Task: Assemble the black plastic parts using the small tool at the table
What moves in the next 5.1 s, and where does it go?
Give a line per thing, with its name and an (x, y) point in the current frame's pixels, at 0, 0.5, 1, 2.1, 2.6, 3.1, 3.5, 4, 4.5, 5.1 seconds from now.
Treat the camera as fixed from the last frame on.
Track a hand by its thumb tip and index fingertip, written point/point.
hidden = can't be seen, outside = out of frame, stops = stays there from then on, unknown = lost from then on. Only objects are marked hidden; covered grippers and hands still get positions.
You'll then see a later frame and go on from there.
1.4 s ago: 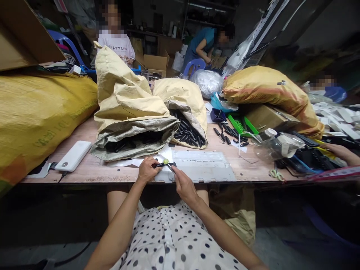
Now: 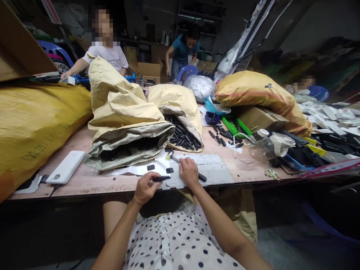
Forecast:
small yellow-faced hammer: (186, 166) (186, 167) (186, 166) (176, 175) (175, 176) (170, 178) (187, 167) stops
black plastic handle part: hidden hidden hidden (158, 171) (159, 171) (156, 172) (160, 171) (158, 170) (156, 202) hidden
left hand: (159, 180)/(159, 177) (159, 210)/(161, 204) (132, 147)/(126, 150) (159, 172)/(161, 169) (159, 172)/(161, 168) (158, 172)/(157, 158) (159, 173)/(161, 168) (155, 170)/(158, 172) (158, 203)/(159, 202) (120, 154)/(119, 153)
right hand: (181, 163)/(178, 160) (180, 163)/(178, 160) (180, 163)/(178, 160) (176, 174)/(170, 169) (176, 176)/(170, 171) (170, 178)/(165, 173) (181, 162)/(177, 160) stops

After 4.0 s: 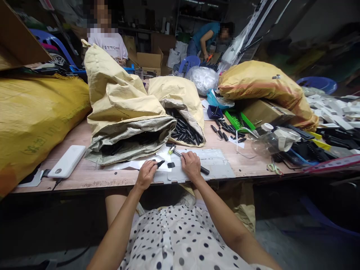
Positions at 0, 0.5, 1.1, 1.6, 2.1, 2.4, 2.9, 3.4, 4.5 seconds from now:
small yellow-faced hammer: (188, 160) (188, 160) (188, 161) (188, 160) (188, 161) (180, 167) (176, 172) (177, 166) (184, 158)
black plastic handle part: (159, 165) (157, 195) hidden hidden hidden hidden hidden hidden hidden
black plastic handle part: hidden hidden hidden (149, 159) (159, 166) (159, 166) (158, 166) (159, 166) hidden
left hand: (156, 165)/(160, 167) (159, 197)/(160, 196) (120, 149)/(120, 149) (147, 160)/(148, 158) (159, 168)/(160, 165) (159, 167)/(160, 165) (159, 167)/(160, 165) (160, 167)/(160, 165) (159, 198)/(161, 193)
right hand: (182, 157)/(180, 155) (181, 157)/(180, 155) (181, 157)/(179, 156) (181, 157)/(180, 156) (182, 156)/(179, 155) (179, 165)/(173, 160) (176, 171)/(169, 164) (176, 165)/(170, 159) (176, 155)/(174, 154)

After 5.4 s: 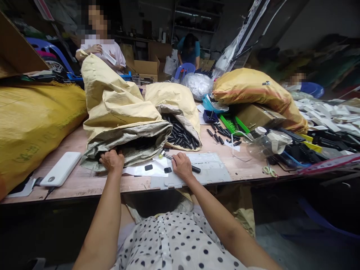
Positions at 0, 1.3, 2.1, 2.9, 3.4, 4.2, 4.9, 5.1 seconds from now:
small yellow-faced hammer: (181, 161) (181, 162) (174, 175) (181, 161) stops
left hand: (119, 153)/(117, 153) (157, 171)/(157, 169) (157, 171)/(158, 169) (157, 170)/(157, 169) (151, 166)/(151, 174) (158, 201)/(159, 205) (113, 156)/(113, 155) (113, 159)/(112, 157)
right hand: (173, 159)/(171, 159) (172, 159)/(170, 158) (172, 176)/(165, 167) (173, 158)/(169, 156) stops

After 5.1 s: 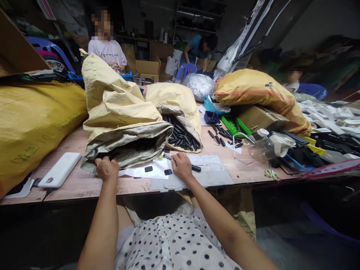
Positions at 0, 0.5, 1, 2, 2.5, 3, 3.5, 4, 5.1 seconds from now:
small yellow-faced hammer: (181, 162) (181, 163) (181, 164) (171, 178) (183, 169) (185, 163) stops
black plastic handle part: hidden (158, 169) (157, 171) (156, 171) (158, 171) (156, 170) (168, 204) hidden hidden
left hand: (113, 159)/(112, 158) (156, 169)/(158, 168) (157, 171)/(157, 170) (159, 173)/(159, 164) (158, 174)/(158, 170) (157, 171)/(157, 172) (169, 205)/(170, 203) (157, 206)/(160, 198) unknown
right hand: (173, 160)/(170, 158) (173, 160)/(171, 158) (173, 161)/(170, 160) (171, 178)/(163, 169) (176, 165)/(171, 159) (178, 160)/(175, 158) stops

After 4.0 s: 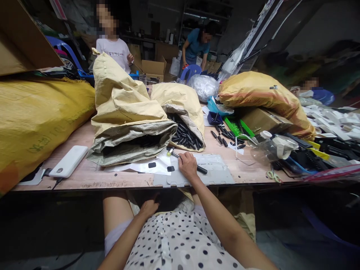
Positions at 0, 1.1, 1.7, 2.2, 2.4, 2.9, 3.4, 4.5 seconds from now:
small yellow-faced hammer: (187, 161) (187, 162) (187, 161) (186, 161) (186, 162) (186, 166) (177, 176) (185, 162)
black plastic handle part: hidden hidden (138, 149) (138, 150) (156, 163) (159, 169) stops
right hand: (180, 158)/(178, 156) (179, 159)/(177, 157) (179, 158)/(177, 156) (178, 158)/(177, 156) (178, 158)/(176, 156) (180, 161)/(175, 154) (177, 175)/(170, 167) (175, 159)/(172, 157)

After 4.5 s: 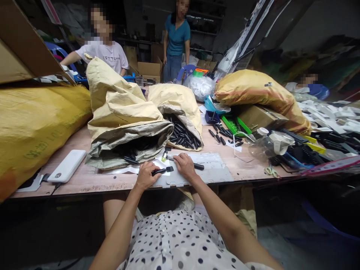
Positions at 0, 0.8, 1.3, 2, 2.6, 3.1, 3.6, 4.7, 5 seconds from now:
small yellow-faced hammer: (184, 162) (184, 162) (183, 162) (183, 166) (174, 172) (179, 171) (182, 158) stops
black plastic handle part: (131, 160) (131, 160) (133, 162) (155, 169) (156, 168) (156, 167) (156, 169) hidden hidden
left hand: (159, 173)/(160, 171) (158, 193)/(163, 191) (133, 164)/(137, 161) (155, 169)/(157, 167) (156, 168)/(158, 166) (155, 170)/(156, 158) (157, 170)/(159, 168) (124, 156)/(123, 158) (123, 157)/(120, 160)
right hand: (174, 160)/(172, 158) (174, 160)/(172, 158) (173, 160)/(171, 158) (174, 162)/(169, 156) (172, 171)/(166, 164) (169, 167)/(163, 161) (172, 156)/(169, 154) stops

